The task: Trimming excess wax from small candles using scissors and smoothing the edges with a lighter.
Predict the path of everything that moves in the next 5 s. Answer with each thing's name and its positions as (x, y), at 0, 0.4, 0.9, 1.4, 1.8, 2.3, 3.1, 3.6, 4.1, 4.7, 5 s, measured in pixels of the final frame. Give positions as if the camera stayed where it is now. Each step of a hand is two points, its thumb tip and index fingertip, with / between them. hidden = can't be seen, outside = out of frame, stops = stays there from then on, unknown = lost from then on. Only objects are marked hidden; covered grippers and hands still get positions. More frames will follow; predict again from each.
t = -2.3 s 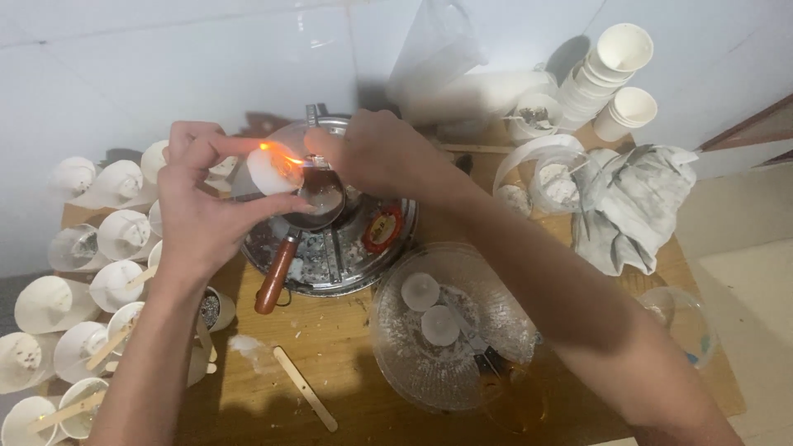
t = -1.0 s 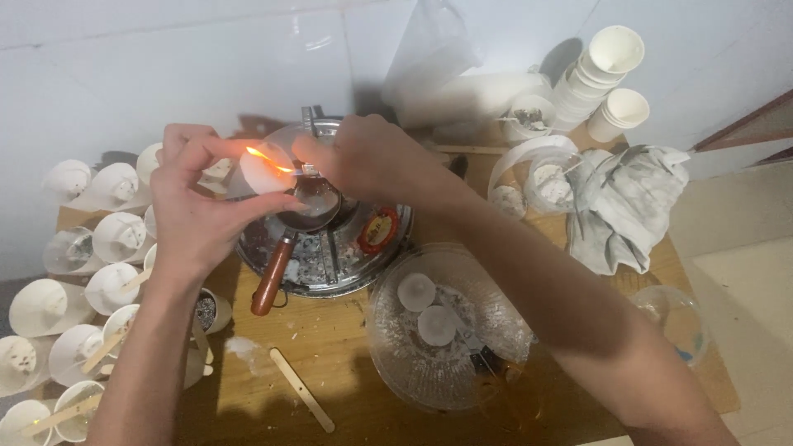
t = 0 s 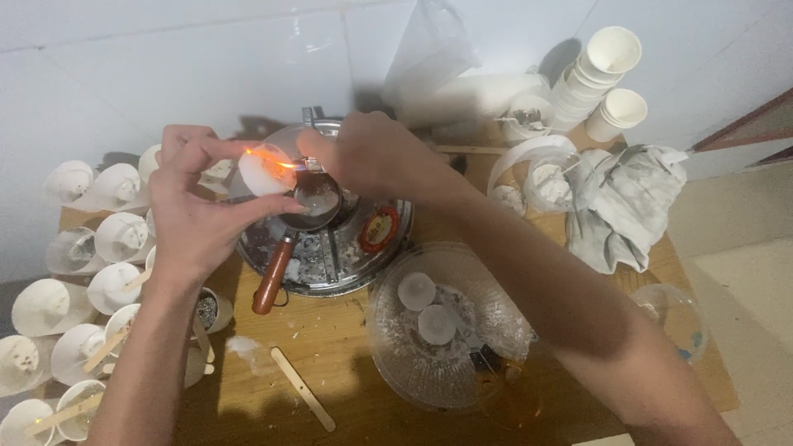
white lighter with green print: (313, 165) (317, 165) (318, 163) (319, 162) (318, 168) (312, 172) (424, 153) (512, 138) (542, 173) (550, 253) (563, 305)
left hand: (296, 201)/(256, 154) (298, 196)/(259, 151) (297, 198)/(255, 151) (299, 196)/(258, 154) (299, 195)/(261, 143) (299, 196)/(261, 148) (292, 201)/(252, 150) (290, 209)/(252, 152) (290, 196)/(249, 144) (299, 196)/(257, 146) (305, 197)/(251, 108)
right hand: (341, 155)/(340, 160) (343, 158)/(339, 160) (340, 151)/(348, 157) (344, 150)/(346, 161) (334, 162)/(338, 160) (332, 166)/(342, 166) (324, 89)/(357, 154) (533, 142)/(514, 176) (559, 182)/(535, 176) (559, 267)/(564, 244) (563, 301)/(594, 321)

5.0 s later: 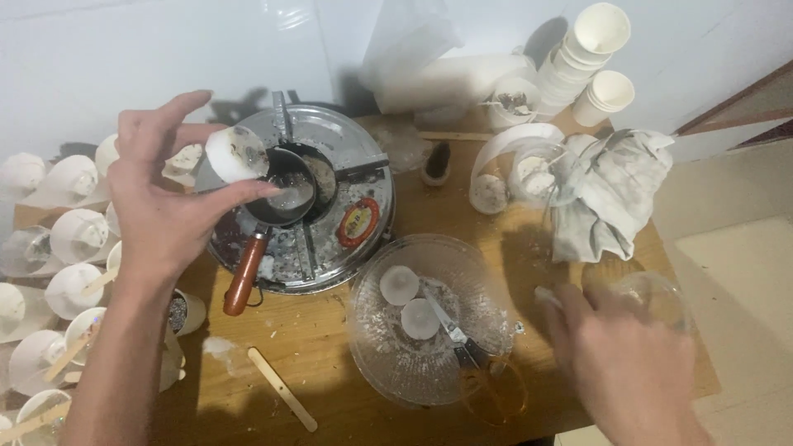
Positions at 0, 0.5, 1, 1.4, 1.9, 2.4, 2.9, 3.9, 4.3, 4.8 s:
white speckled wax candle: (237, 155) (242, 162) (241, 162) (236, 162) (231, 164) (247, 175) (249, 168) stops
white lighter with green print: (546, 297) (513, 272) stops
orange-handled scissors: (468, 353) (468, 353) (468, 353) (468, 353) (477, 338) (490, 283) (379, 220) (364, 217) stops
left hand: (272, 190)/(204, 93) (276, 201)/(229, 138) (273, 195)/(224, 136) (270, 196)/(215, 139) (264, 195)/(214, 149) (275, 222)/(241, 144) (278, 214)/(246, 143) (282, 208)/(245, 136) (281, 209)/(243, 137) (280, 212)/(238, 138)
right hand: (547, 293)/(578, 312) (501, 384)/(507, 364) (475, 370)/(507, 376) (493, 372)/(518, 380) (497, 356)/(522, 341) (512, 330)/(537, 305) (403, 246)/(430, 236) (407, 235)/(421, 243) (383, 251)/(419, 243) (382, 252)/(418, 248)

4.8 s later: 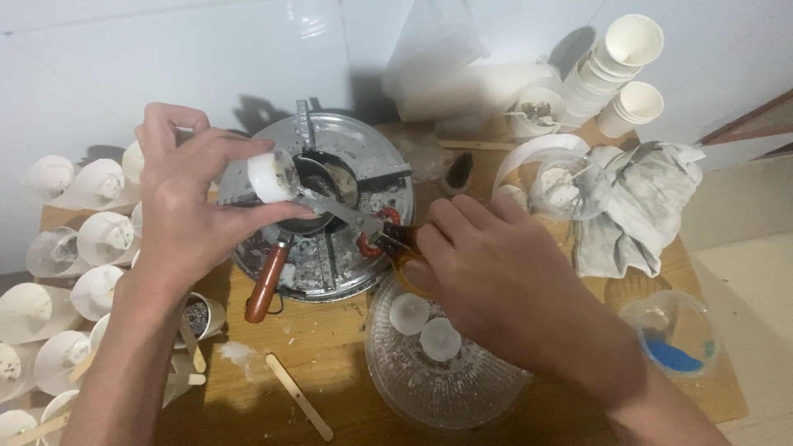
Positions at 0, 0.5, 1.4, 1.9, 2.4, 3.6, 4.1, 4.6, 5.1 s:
white speckled wax candle: (273, 177) (274, 177) (274, 174) (274, 176) (267, 176) (253, 167) (249, 167) (245, 165) (252, 168)
orange-handled scissors: (389, 233) (387, 236) (386, 220) (403, 224) (411, 228) (361, 256) (358, 260) (344, 256) (353, 251)
left hand: (304, 222)/(265, 148) (308, 222)/(266, 148) (307, 217)/(267, 148) (318, 212)/(268, 142) (306, 215)/(254, 144) (295, 198)/(225, 136) (297, 194)/(222, 139) (283, 191)/(212, 141) (293, 202)/(226, 141)
right hand: (406, 267)/(442, 264) (405, 268)/(441, 264) (410, 252)/(433, 247) (424, 255)/(451, 257) (430, 261)/(462, 267) (376, 288)/(410, 325) (372, 303)/(405, 323) (358, 295)/(386, 331) (366, 294)/(413, 326)

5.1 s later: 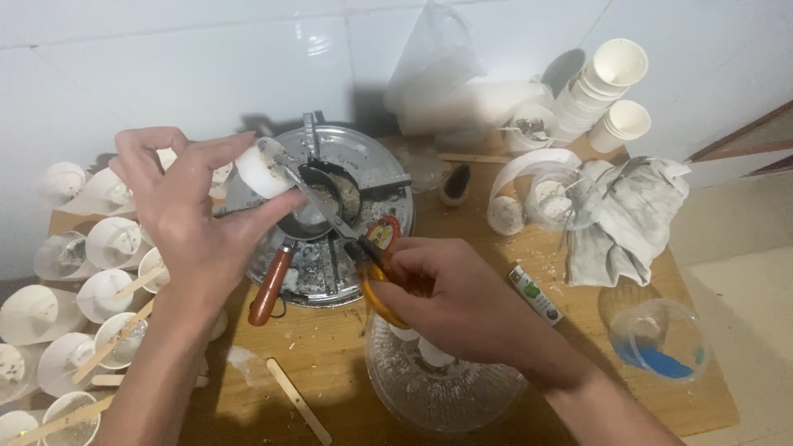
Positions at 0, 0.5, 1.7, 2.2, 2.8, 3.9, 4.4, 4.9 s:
white speckled wax candle: (265, 167) (277, 169) (269, 159) (273, 165) (284, 168) (300, 163) (306, 172) (283, 180)
orange-handled scissors: (358, 247) (365, 244) (346, 240) (363, 233) (620, 228) (614, 187) (643, 348) (646, 442)
left hand: (303, 200)/(242, 143) (292, 202)/(269, 146) (298, 178)/(256, 136) (300, 186)/(257, 139) (309, 192)/(268, 141) (320, 177)/(281, 135) (328, 195)/(296, 143) (311, 205)/(283, 170)
right hand: (370, 288)/(415, 317) (371, 280)/(415, 313) (348, 277)/(386, 316) (372, 259)/(389, 303) (640, 270)/(646, 317) (625, 217)/(637, 245) (670, 377)/(747, 404) outside

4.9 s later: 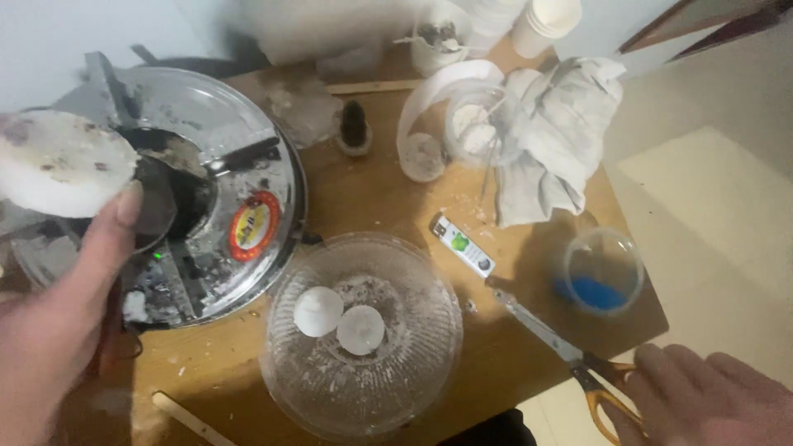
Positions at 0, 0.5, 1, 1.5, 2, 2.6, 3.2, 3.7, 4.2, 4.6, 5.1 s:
white speckled wax candle: (64, 164) (108, 140) (123, 138) (115, 140) (158, 210) (168, 239) (167, 237) (175, 233) (194, 230) (184, 227) (182, 231)
orange-handled scissors: (585, 364) (574, 343) (558, 362) (544, 366) (523, 377) (537, 340) (523, 335) (551, 343) (549, 319) stops
clear ribbed plastic dish: (363, 334) (363, 334) (363, 334) (363, 334) (363, 334) (363, 334) (363, 334) (363, 334) (353, 337) (334, 360) (334, 360)
small white tealight candle: (318, 311) (318, 311) (318, 311) (318, 311) (318, 311) (318, 311) (318, 311) (318, 311) (320, 310) (310, 327) (310, 327)
small white tealight candle: (361, 330) (361, 330) (361, 330) (361, 330) (361, 330) (361, 330) (361, 330) (361, 330) (357, 331) (342, 352) (342, 352)
left hand: (127, 194)/(66, 147) (143, 205)/(158, 179) (199, 187)/(190, 156) (188, 186)/(186, 166) (196, 239)/(142, 169) (230, 255)/(139, 212) (214, 233)/(109, 214) (223, 228)/(121, 215) (245, 227)/(166, 204) (230, 229)/(145, 208) (230, 236)/(132, 213)
right hand: (612, 415)/(644, 397) (629, 387)/(639, 382) (609, 424)/(612, 403) (591, 408)/(567, 387) (559, 442)/(547, 371) (560, 363)/(568, 351) (528, 370)/(554, 355) (553, 370)/(573, 374) (433, 406)/(440, 342) (456, 350)/(468, 339) (441, 323)/(441, 326)

